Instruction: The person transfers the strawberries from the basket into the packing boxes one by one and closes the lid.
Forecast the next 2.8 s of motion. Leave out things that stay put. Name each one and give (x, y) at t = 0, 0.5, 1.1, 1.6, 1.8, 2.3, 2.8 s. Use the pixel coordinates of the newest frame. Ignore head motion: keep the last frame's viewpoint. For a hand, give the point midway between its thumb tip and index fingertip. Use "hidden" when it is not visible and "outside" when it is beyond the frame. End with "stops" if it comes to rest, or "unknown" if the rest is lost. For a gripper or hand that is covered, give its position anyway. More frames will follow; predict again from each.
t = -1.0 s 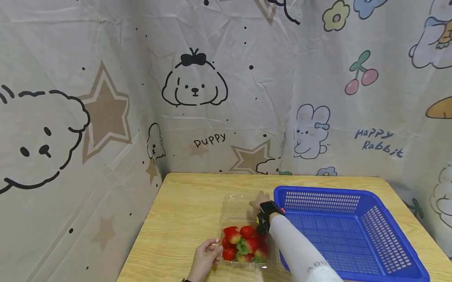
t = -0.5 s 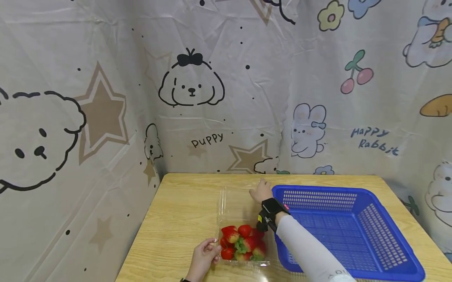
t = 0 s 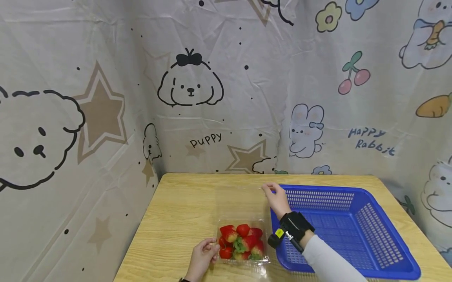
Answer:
right hand: (256, 186) (257, 219) (253, 237) (258, 238) stops

